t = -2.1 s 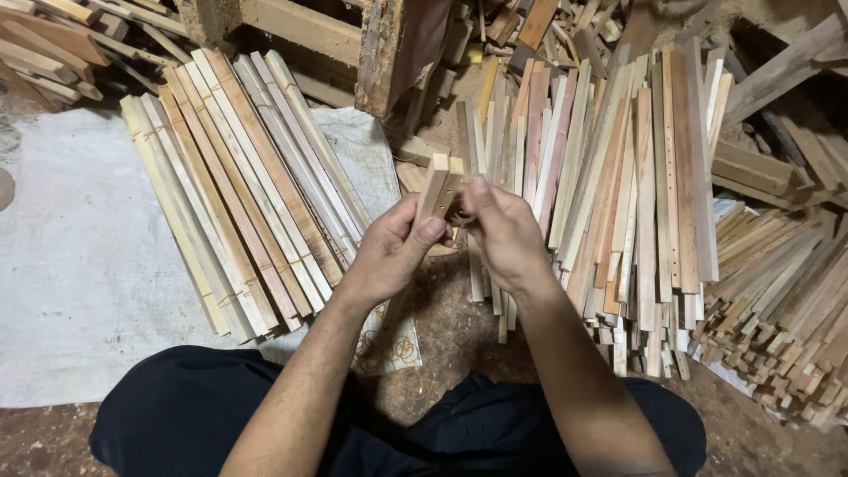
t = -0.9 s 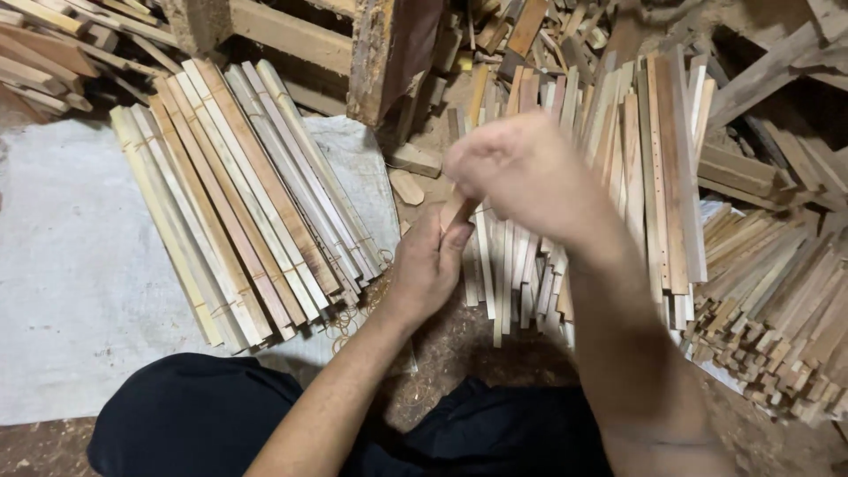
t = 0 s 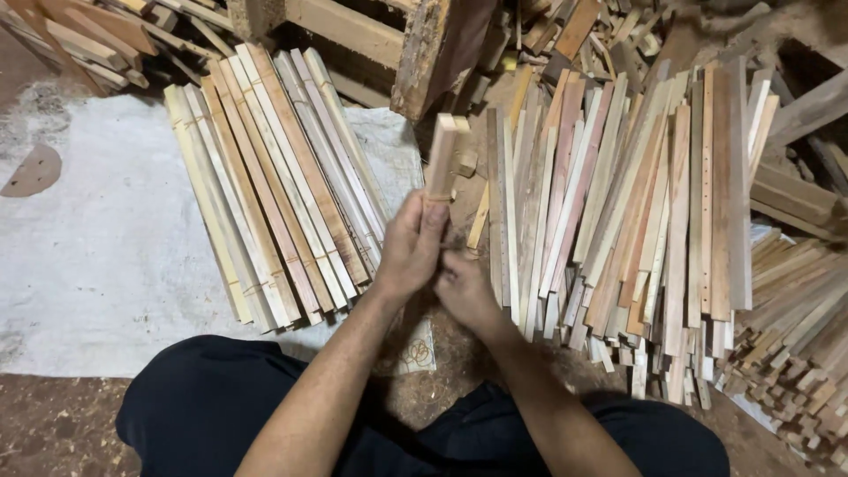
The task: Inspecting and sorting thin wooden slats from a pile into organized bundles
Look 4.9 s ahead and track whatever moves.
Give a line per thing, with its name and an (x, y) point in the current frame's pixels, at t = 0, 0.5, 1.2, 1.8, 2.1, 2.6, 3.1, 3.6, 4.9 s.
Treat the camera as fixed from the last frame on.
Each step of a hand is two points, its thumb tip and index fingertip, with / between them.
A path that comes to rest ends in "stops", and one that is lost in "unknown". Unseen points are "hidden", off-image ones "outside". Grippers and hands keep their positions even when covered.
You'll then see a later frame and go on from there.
pair of pinkish-tan wooden slats: (439, 186) (363, 168) (338, 162) (340, 154) stops
pair of pale cream drilled slats: hidden hidden hidden (525, 183) (534, 196) (536, 204) (534, 196) (528, 192) (432, 197)
orange rubber band: (437, 199) (323, 101) hidden hidden hidden hidden hidden hidden hidden
left hand: (444, 204)/(452, 211) (387, 226)/(374, 208) (374, 217)/(365, 208) (460, 253)/(462, 247) (465, 266)/(468, 263) (503, 260)/(508, 268) (492, 260)/(496, 273) (500, 249)/(504, 249) (435, 204)/(443, 193)
right hand: (439, 278)/(433, 277) (393, 266)/(393, 254) (375, 222)/(373, 209) (511, 283)/(513, 280) (520, 294)/(530, 298) (518, 274)/(515, 281) (548, 281)/(561, 274) (500, 296)/(483, 283) (406, 305)/(406, 267)

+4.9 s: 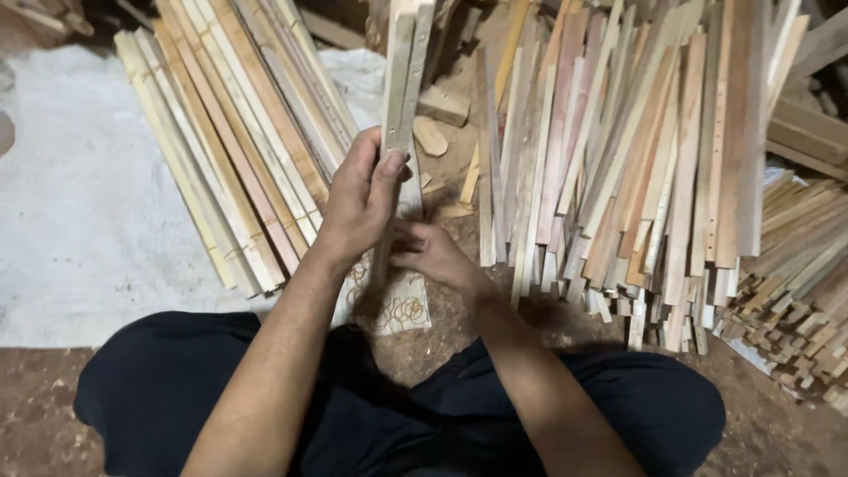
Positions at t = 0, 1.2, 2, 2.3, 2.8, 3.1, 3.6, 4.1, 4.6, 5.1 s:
pair of pale cream drilled slats: (395, 146) (375, 156) (386, 174) (416, 170) (392, 170) (399, 198) (393, 158) (369, 194) (433, 140) (360, 146)
orange rubber band: hidden (412, 226) (431, 163) (448, 157) (458, 178) (438, 173) (397, 162) (230, 175) hidden hidden
left hand: (397, 152)/(407, 140) (390, 167)/(389, 144) (402, 175)/(415, 151) (434, 182)/(438, 155) (401, 168)/(412, 145) (445, 189)/(448, 177) (414, 178)/(393, 116) (200, 169)/(260, 157) (424, 173)/(413, 112) (375, 158)/(381, 146)
right hand: (384, 267)/(383, 228) (413, 218)/(414, 214) (469, 124)/(440, 126) (472, 63)/(439, 31) (515, 147)/(525, 160) (403, 142)/(397, 183) (418, 182)/(420, 143) (467, 181)/(451, 178) (421, 238)/(412, 228) (386, 276)/(387, 257)

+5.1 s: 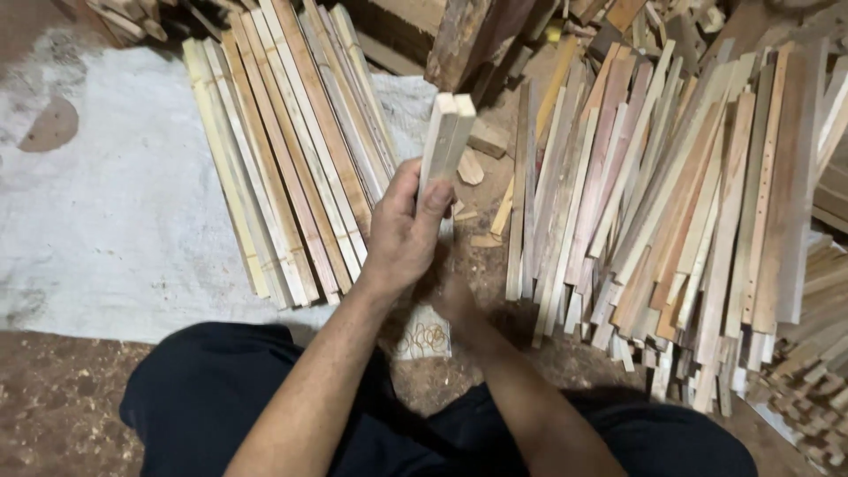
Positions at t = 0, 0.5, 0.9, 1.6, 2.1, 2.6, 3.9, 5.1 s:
pair of pale cream drilled slats: (437, 172) (429, 179) (436, 179) (461, 187) (474, 171) (499, 190) (377, 148) (347, 123)
orange rubber band: hidden hidden (464, 202) (514, 191) (482, 213) (562, 202) (337, 58) hidden
left hand: (448, 184)/(451, 172) (444, 177)/(448, 174) (459, 192)/(450, 156) (485, 208)/(496, 191) (501, 207)/(502, 183) (524, 229)/(526, 209) (374, 138)/(352, 100) (418, 209)/(412, 197)
right hand: (419, 292)/(420, 272) (439, 269)/(437, 263) (471, 202)/(467, 199) (542, 153)/(523, 175) (448, 274)/(422, 260) (571, 119)/(554, 130) (426, 304)/(427, 291) (406, 244)/(410, 231)

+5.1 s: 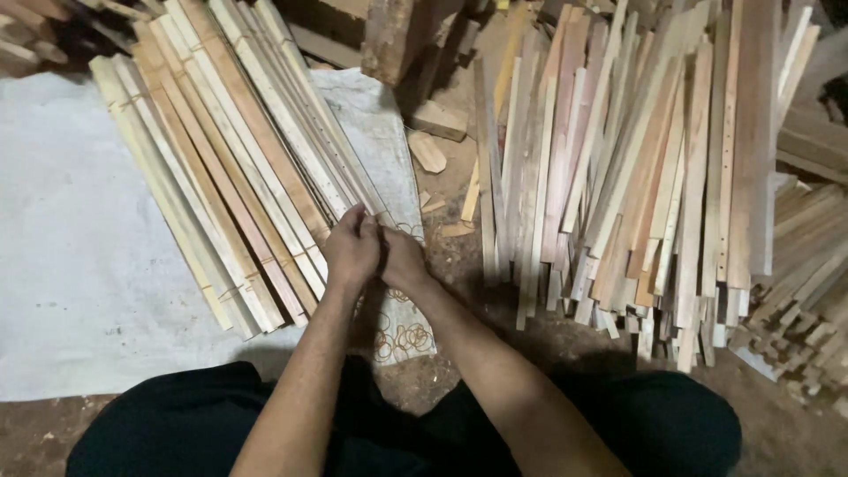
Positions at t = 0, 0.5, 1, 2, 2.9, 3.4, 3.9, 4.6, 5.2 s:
pair of tan drilled slats: (489, 172) (503, 166) (516, 162) (535, 167) (434, 189) (380, 207) (385, 203) (402, 237) (414, 257)
orange rubber band: hidden hidden hidden hidden hidden hidden hidden (436, 248) (464, 247)
left hand: (370, 222)/(364, 209) (452, 229)/(453, 222) (482, 234)/(465, 236) (484, 242)/(491, 244) (451, 188)/(456, 155) (391, 219)/(392, 191) (388, 207)/(394, 179) (414, 219)/(418, 196) (452, 259)/(452, 227)
right hand: (368, 256)/(371, 241) (506, 261)/(514, 257) (486, 263)/(485, 257) (532, 253)/(513, 249) (402, 315)/(398, 302) (435, 274)/(434, 276) (430, 279)/(428, 277) (454, 244)/(453, 245) (490, 225)/(479, 231)

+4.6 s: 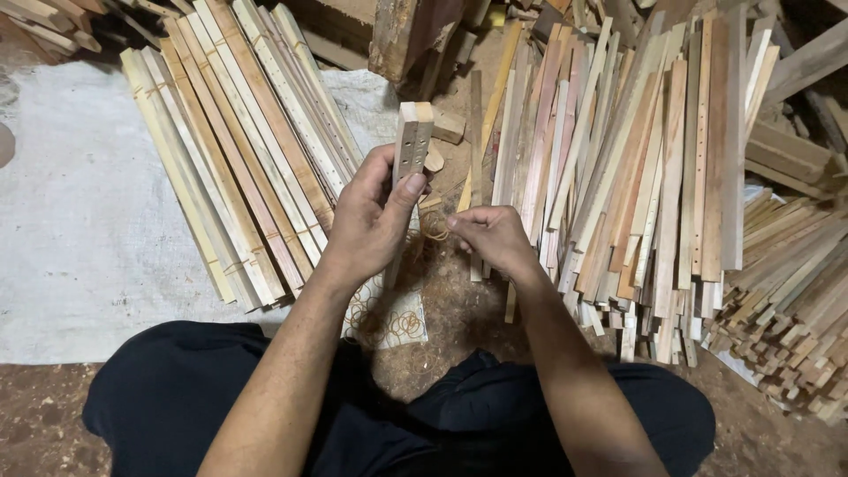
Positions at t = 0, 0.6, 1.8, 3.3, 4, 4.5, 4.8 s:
pair of tan drilled slats: (408, 179) (417, 199) (456, 234) (490, 181) (380, 192) (453, 148) (408, 162)
orange rubber band: (436, 225) (461, 216) (491, 219) hidden (266, 170) hidden hidden
left hand: (418, 178)/(422, 160) (450, 220)/(451, 192) (494, 257)/(500, 228) (491, 221)/(475, 182) (263, 153)/(277, 143) (461, 184)/(458, 140) (415, 176)/(416, 159)
right hand: (452, 222)/(452, 224) (485, 196)/(475, 202) (483, 163)/(457, 158) (445, 242)/(457, 264) (475, 191)/(454, 196) (435, 241)/(425, 231) (419, 249)/(418, 242)

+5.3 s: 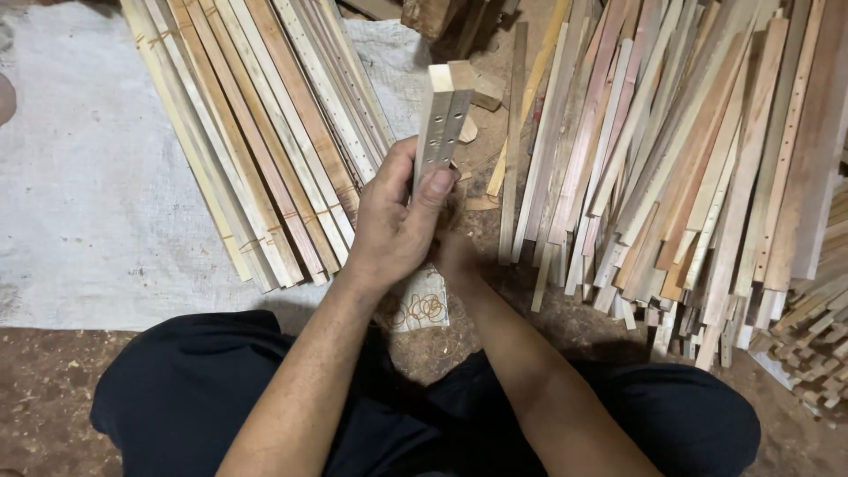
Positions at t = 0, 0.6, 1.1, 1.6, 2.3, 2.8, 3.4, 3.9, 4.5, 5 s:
pair of tan drilled slats: (437, 152) (462, 161) (484, 196) (478, 191) (502, 200) (458, 193) (495, 181) (468, 166) (347, 122) (330, 96)
orange rubber band: hidden (482, 193) (512, 197) (572, 168) (542, 200) (494, 209) (478, 190) (465, 176) (293, 25) hidden
left hand: (447, 174)/(450, 154) (466, 172)/(458, 120) (494, 211)/(501, 195) (484, 203)/(495, 191) (504, 213)/(513, 202) (470, 202)/(473, 168) (516, 207)/(479, 129) (479, 198)/(482, 190) (371, 194)/(366, 178) (359, 183)/(357, 172)
right hand: (430, 248)/(431, 244) (498, 173)/(501, 166) (518, 182)/(510, 178) (735, 19)/outside (642, 105)/(603, 95) (569, 237)/(556, 248) (502, 263)/(487, 260) (442, 259)/(433, 252) (386, 222)/(385, 204) (367, 182)/(360, 173)

